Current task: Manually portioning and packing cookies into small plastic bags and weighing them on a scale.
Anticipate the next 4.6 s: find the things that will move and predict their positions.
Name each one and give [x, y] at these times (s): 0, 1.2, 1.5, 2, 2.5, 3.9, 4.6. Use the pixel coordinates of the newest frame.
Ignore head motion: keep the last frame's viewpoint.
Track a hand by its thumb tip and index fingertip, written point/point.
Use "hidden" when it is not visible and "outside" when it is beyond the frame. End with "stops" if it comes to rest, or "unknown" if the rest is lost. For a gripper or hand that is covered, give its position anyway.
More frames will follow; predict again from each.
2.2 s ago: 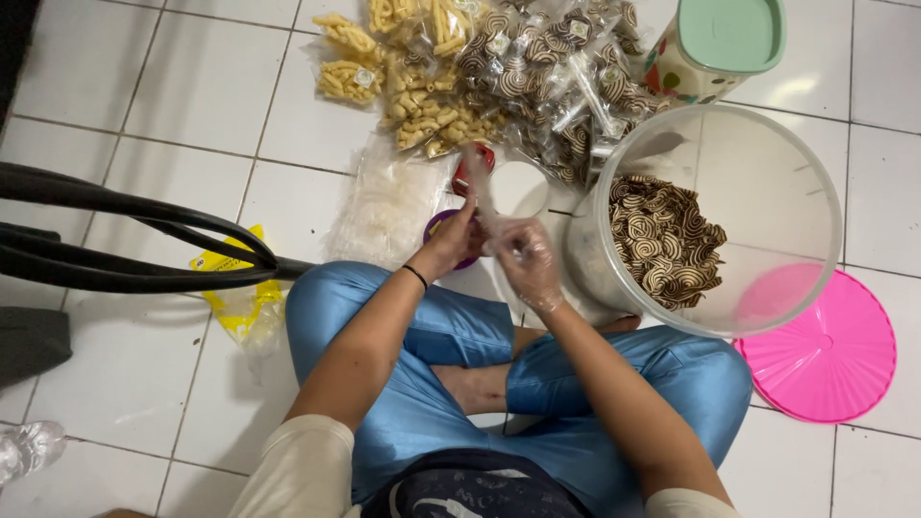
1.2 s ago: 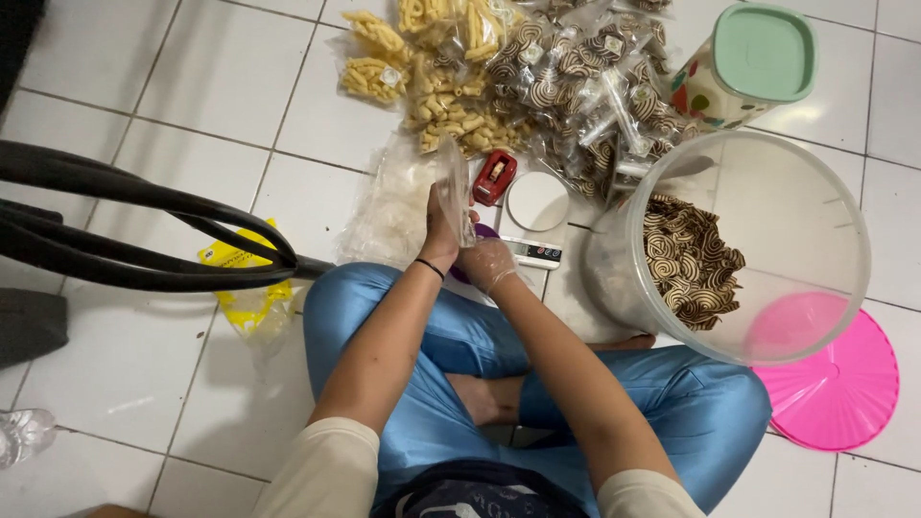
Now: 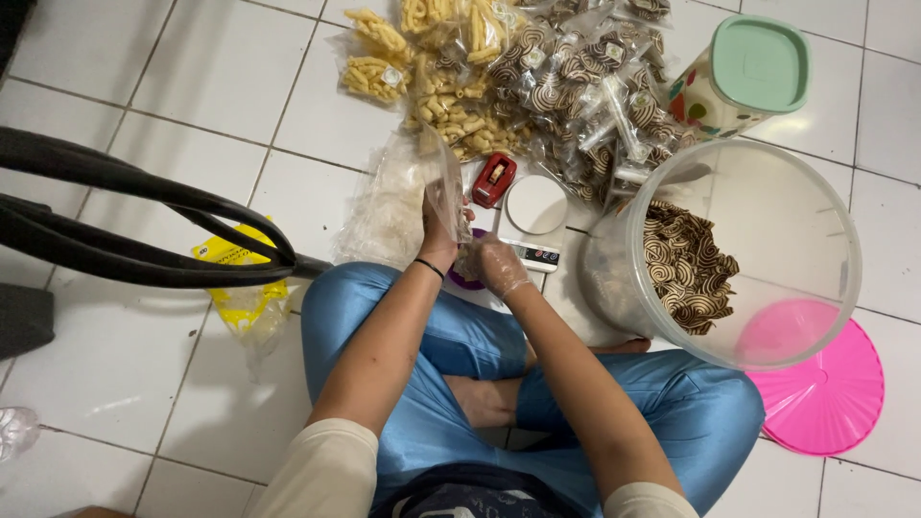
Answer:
small clear plastic bag of swirl cookies: [452, 199] [481, 187] [483, 191] [496, 198] [515, 233] hidden [500, 216]
small paper label: hidden [541, 206] [537, 208] [548, 214] [543, 220] hidden [521, 217]
left hand: [434, 181]/[447, 180] [482, 182]/[462, 179] [487, 183]/[464, 177] [510, 196]/[478, 180] [525, 214]/[511, 216] [549, 211]/[537, 226] [483, 172]/[503, 192]
right hand: [468, 251]/[480, 248] [547, 228]/[546, 214] [538, 231]/[536, 217] [547, 225]/[551, 221] [550, 239]/[551, 231] [539, 214]/[540, 222] [522, 213]/[524, 210]

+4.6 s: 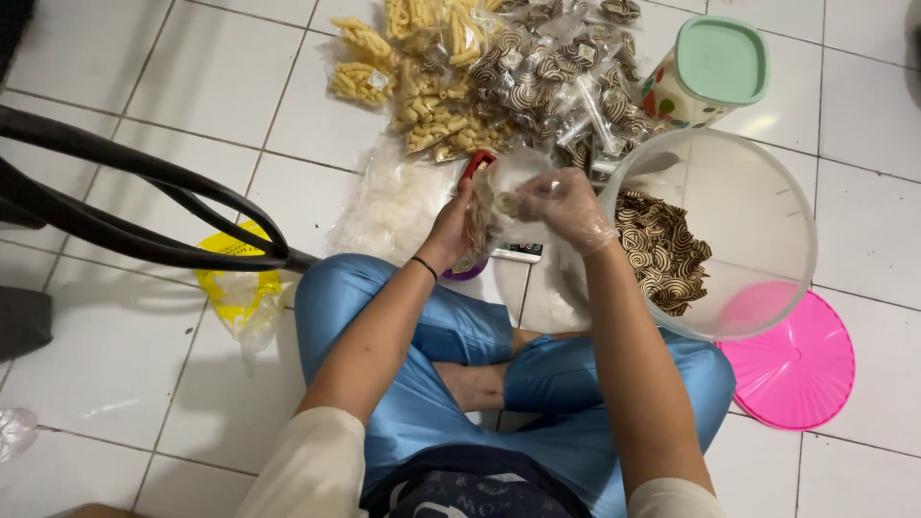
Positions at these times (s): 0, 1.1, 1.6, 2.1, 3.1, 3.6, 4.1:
small clear plastic bag of swirl cookies: [489, 206] [481, 221] [483, 251] [504, 237] stops
small paper label: [508, 204] hidden hidden hidden [505, 225] hidden hidden
left hand: [472, 165]/[491, 186] [480, 183]/[471, 193] [497, 219]/[508, 246] [489, 196]/[494, 192] [489, 209]/[494, 208] stops
right hand: [509, 200]/[511, 197] [511, 214]/[493, 204] [492, 231]/[492, 205] [539, 206]/[547, 211] [539, 209]/[546, 210] [543, 213]/[541, 212] [543, 212]/[538, 211]

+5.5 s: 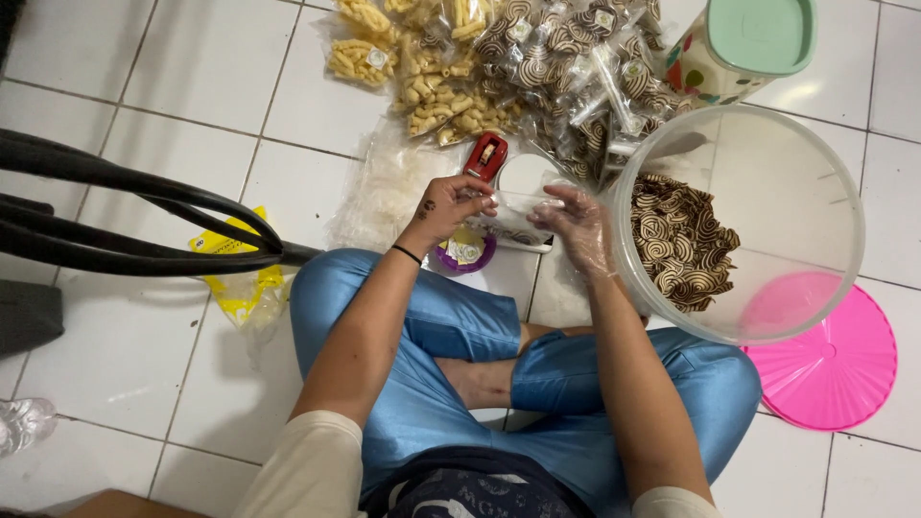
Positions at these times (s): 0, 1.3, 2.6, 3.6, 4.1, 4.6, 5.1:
left hand: [492, 202]/[494, 188] [478, 200]/[483, 185] [473, 195]/[481, 186] [472, 197]/[482, 188] [477, 199]/[479, 182] [473, 204]/[476, 190] [490, 216]/[492, 200]
right hand: [539, 211]/[547, 189] [541, 210]/[545, 193] [548, 206]/[546, 198] [547, 208]/[542, 198] [541, 210]/[541, 198] [537, 215]/[538, 204] [525, 214]/[528, 211]

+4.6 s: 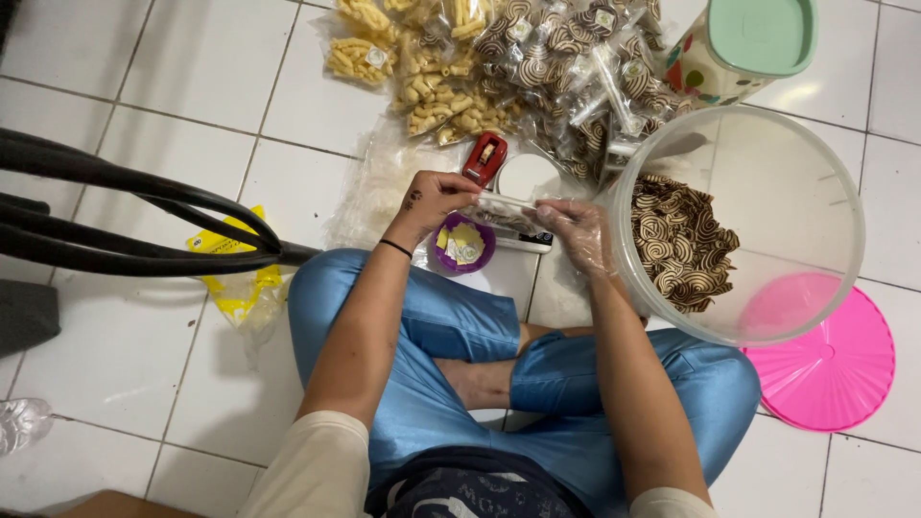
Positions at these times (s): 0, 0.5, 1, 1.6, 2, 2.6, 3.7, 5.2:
left hand: [473, 202]/[477, 188] [490, 214]/[493, 198] [479, 206]/[487, 199] [480, 208]/[485, 197] [480, 212]/[485, 199] [490, 219]/[495, 197] [466, 177]/[462, 172] [472, 185]/[469, 186]
right hand: [538, 213]/[539, 202] [526, 212]/[529, 209] [530, 223]/[526, 213] [529, 218]/[528, 209] [538, 224]/[526, 212] [518, 226]/[520, 212] [542, 205]/[544, 205] [542, 214]/[542, 213]

